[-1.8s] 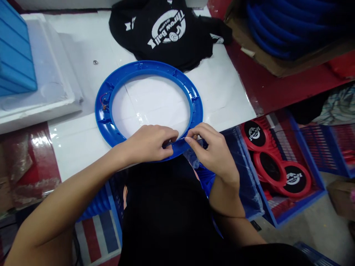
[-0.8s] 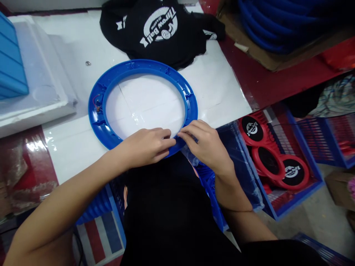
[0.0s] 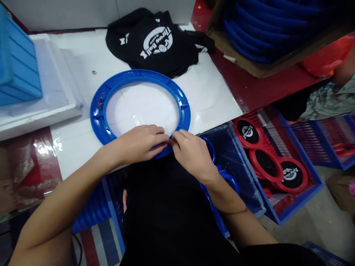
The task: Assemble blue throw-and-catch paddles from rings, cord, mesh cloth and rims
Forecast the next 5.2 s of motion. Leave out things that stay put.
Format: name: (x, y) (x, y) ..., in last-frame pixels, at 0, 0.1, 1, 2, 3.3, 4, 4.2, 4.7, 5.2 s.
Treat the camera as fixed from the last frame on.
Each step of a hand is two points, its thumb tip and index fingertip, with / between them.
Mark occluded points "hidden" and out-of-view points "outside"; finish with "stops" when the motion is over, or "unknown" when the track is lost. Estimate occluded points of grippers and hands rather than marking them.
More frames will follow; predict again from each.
blue plastic ring: (140, 115) (141, 115) (142, 115) (142, 118) (141, 117) (140, 120) (139, 119) (151, 114) (150, 114)
left hand: (164, 147)/(166, 147) (164, 145)/(164, 147) (166, 145)/(165, 146) (167, 147)/(168, 146) (161, 149)/(159, 152) (163, 151)/(160, 153) (161, 151)/(160, 154) (169, 146)/(168, 146) (166, 147)/(166, 149)
right hand: (172, 139)/(174, 144) (171, 139)/(174, 144) (177, 133)/(173, 137) (176, 143)/(172, 140) (176, 138)/(175, 141) (179, 135)/(180, 137) (178, 136)/(179, 139) (178, 144)/(175, 143) (181, 136)/(181, 138)

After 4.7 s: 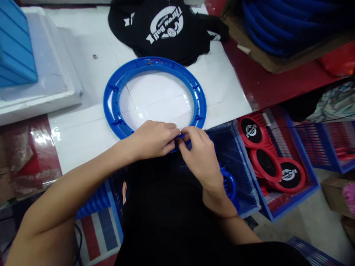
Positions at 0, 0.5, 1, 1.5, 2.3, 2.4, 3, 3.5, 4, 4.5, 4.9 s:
left hand: (173, 141)/(171, 141) (169, 142)/(169, 144) (166, 142)/(164, 145) (175, 139)/(173, 140) (174, 144)/(171, 143) (173, 144)/(173, 143) (167, 146)/(167, 148) (176, 143)/(174, 144) (168, 147)/(165, 149) stops
right hand: (182, 139)/(179, 138) (186, 131)/(186, 134) (185, 134)/(183, 140) (185, 137)/(183, 140) (185, 139)/(179, 137) (183, 141)/(178, 139) (187, 136)/(184, 139) (187, 140)/(178, 139) (187, 139)/(187, 142) stops

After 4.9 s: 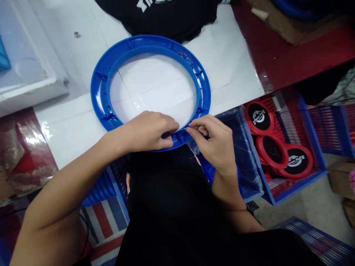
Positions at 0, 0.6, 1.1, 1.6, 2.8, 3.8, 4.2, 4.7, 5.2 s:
blue plastic ring: (150, 92) (150, 92) (151, 92) (150, 94) (146, 94) (142, 96) (140, 98) (140, 98) (138, 101)
left hand: (167, 138)/(164, 140) (169, 138)/(164, 139) (170, 137)/(164, 139) (167, 139)/(162, 142) (175, 136)/(172, 135) (171, 137)/(167, 137) (171, 136)/(168, 136) (168, 136)/(166, 138) (172, 137)/(171, 136)
right hand: (190, 127)/(189, 130) (189, 127)/(189, 126) (189, 127)/(189, 128) (187, 131)/(190, 131) (188, 128)/(181, 129) (188, 124)/(184, 129) (185, 130)/(181, 132) (187, 121)/(185, 125) (184, 133)/(177, 136)

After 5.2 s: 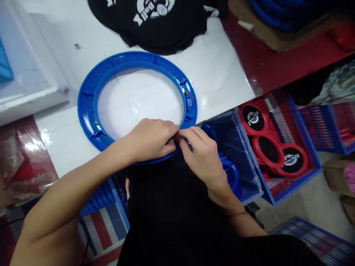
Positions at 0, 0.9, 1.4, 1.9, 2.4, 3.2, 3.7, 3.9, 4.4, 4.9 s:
left hand: (171, 140)/(170, 140) (169, 141)/(164, 143) (168, 142)/(164, 142) (169, 142)/(163, 144) (168, 142)/(164, 144) (169, 140)/(175, 140) (169, 142)/(176, 143) (169, 140)/(177, 141) (171, 142)/(174, 144) (169, 142)/(173, 145)
right hand: (182, 136)/(175, 139) (184, 129)/(177, 133) (181, 135)/(174, 140) (185, 131)/(178, 134) (184, 125)/(180, 128) (191, 125)/(179, 132) (186, 124)/(181, 134) (188, 129)/(186, 131) (185, 132)/(181, 135) (182, 129)/(181, 132)

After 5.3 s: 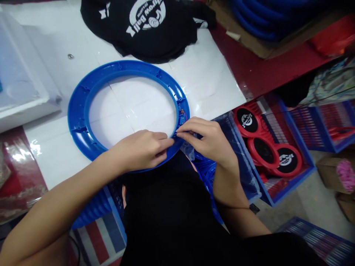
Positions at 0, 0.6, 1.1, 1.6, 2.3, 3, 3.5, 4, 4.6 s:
left hand: (164, 150)/(166, 151) (164, 151)/(164, 152) (163, 151)/(164, 152) (162, 149)/(161, 152) (162, 149)/(165, 145) (162, 150)/(161, 148) (161, 149)/(160, 150) (163, 151)/(163, 149) (164, 147)/(165, 143)
right hand: (178, 133)/(177, 136) (182, 125)/(181, 129) (180, 117)/(183, 124) (181, 118)/(179, 122) (187, 130)/(179, 117) (183, 133)/(171, 120) (182, 131)/(170, 120) stops

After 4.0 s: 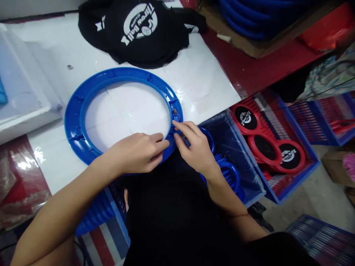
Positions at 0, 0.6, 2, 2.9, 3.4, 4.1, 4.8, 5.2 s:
blue plastic ring: (124, 120) (124, 121) (140, 125) (137, 145) (135, 145) (137, 145) (135, 136) (135, 136)
black mesh cloth with logo: (139, 27) (139, 27) (139, 27) (137, 28) (141, 15) (115, 102) (126, 131) (136, 135)
left hand: (161, 152)/(162, 150) (162, 148)/(163, 145) (101, 101)/(96, 81) (97, 105)/(99, 86) (106, 102)/(107, 80) (90, 90)/(116, 96) (92, 162)/(111, 146) (113, 90)/(104, 97)
right hand: (177, 134)/(169, 122) (176, 133)/(168, 121) (185, 108)/(178, 99) (147, 41)/(142, 47) outside (133, 105)/(124, 99) (151, 108)/(112, 94) (148, 105)/(112, 102)

